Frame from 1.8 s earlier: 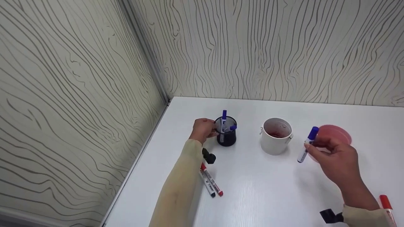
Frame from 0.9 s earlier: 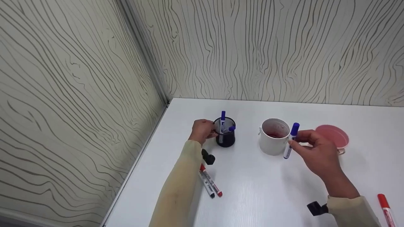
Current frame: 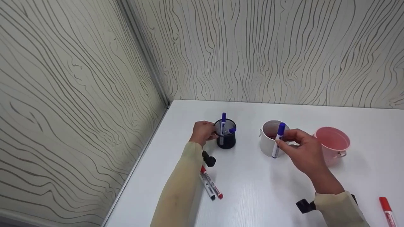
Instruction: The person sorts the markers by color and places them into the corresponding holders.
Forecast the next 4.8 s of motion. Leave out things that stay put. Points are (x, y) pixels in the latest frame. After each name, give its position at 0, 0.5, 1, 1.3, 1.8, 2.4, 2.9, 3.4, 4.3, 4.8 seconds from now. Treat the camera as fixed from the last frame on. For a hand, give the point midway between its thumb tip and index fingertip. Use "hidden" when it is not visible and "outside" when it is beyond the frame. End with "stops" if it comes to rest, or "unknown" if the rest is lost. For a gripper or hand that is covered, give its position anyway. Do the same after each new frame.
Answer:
blue-capped white marker: (278, 140) (274, 140) (267, 137) (264, 135) (259, 134) (251, 131) (246, 131) (242, 130) (234, 128) (229, 124)
right hand: (283, 143) (279, 144) (272, 140) (268, 139) (263, 137) (255, 135) (251, 135) (246, 133) (238, 132) (234, 128)

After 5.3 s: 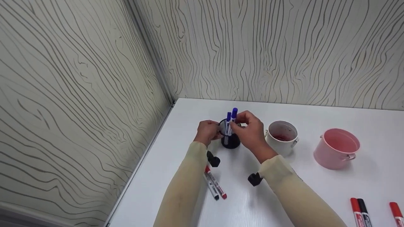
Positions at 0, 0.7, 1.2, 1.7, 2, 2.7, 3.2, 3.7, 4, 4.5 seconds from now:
blue-capped white marker: (232, 123) (233, 133) stops
black-capped white marker: (210, 186) (210, 186) (210, 186) (210, 186) (210, 184) (199, 185) (199, 181) (202, 178) (204, 176) (207, 174)
left hand: (225, 132) (226, 132) (225, 132) (211, 149) (208, 172) (205, 179) (204, 175) (207, 172) (208, 170) (211, 168)
right hand: (237, 127) (252, 124) (288, 124) (301, 128) (298, 132) stops

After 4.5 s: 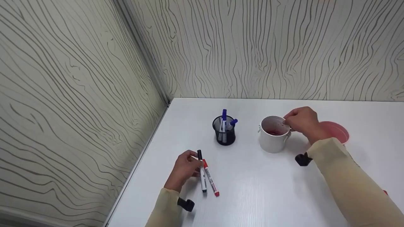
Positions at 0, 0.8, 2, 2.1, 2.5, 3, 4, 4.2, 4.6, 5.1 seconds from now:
black-capped white marker: (202, 171) (206, 167) (206, 161) (208, 159) (216, 153) (221, 152) (231, 149) (232, 148) (235, 148) (239, 146)
left hand: (207, 165) (210, 162) (211, 159) (213, 158) (221, 153) (225, 151) (235, 148) (236, 148) (239, 146) (243, 145)

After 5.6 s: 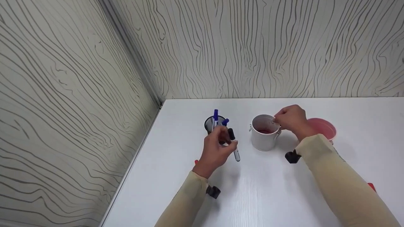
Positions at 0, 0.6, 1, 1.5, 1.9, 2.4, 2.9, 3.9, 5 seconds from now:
black-capped white marker: (234, 145) (237, 145) (240, 145) (242, 146) (243, 145) (244, 146) (246, 145) (249, 145) (251, 145)
left hand: (239, 144) (242, 144) (245, 144) (247, 144) (248, 144) (249, 145) (251, 144) (254, 144) (257, 144)

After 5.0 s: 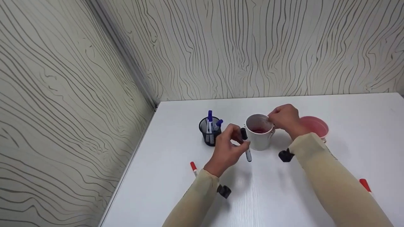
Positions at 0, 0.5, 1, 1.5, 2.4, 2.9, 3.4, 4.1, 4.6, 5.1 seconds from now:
black-capped white marker: (246, 145) (248, 145) (250, 144) (251, 142) (253, 141) (253, 140) (253, 140) (251, 139) (252, 137) (253, 136)
left hand: (251, 143) (253, 143) (254, 143) (257, 141) (258, 140) (258, 139) (257, 138) (257, 137) stops

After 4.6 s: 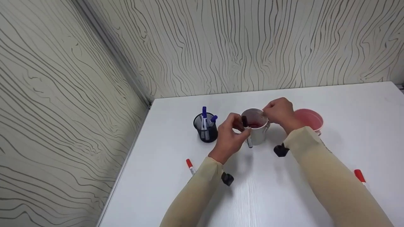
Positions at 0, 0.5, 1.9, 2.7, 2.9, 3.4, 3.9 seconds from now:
black-capped white marker: (247, 132) (248, 131) (248, 123) (248, 112) (247, 110) (248, 115) hidden
left hand: (252, 130) (253, 129) (253, 121) (250, 110) (250, 109) (248, 111) (242, 128)

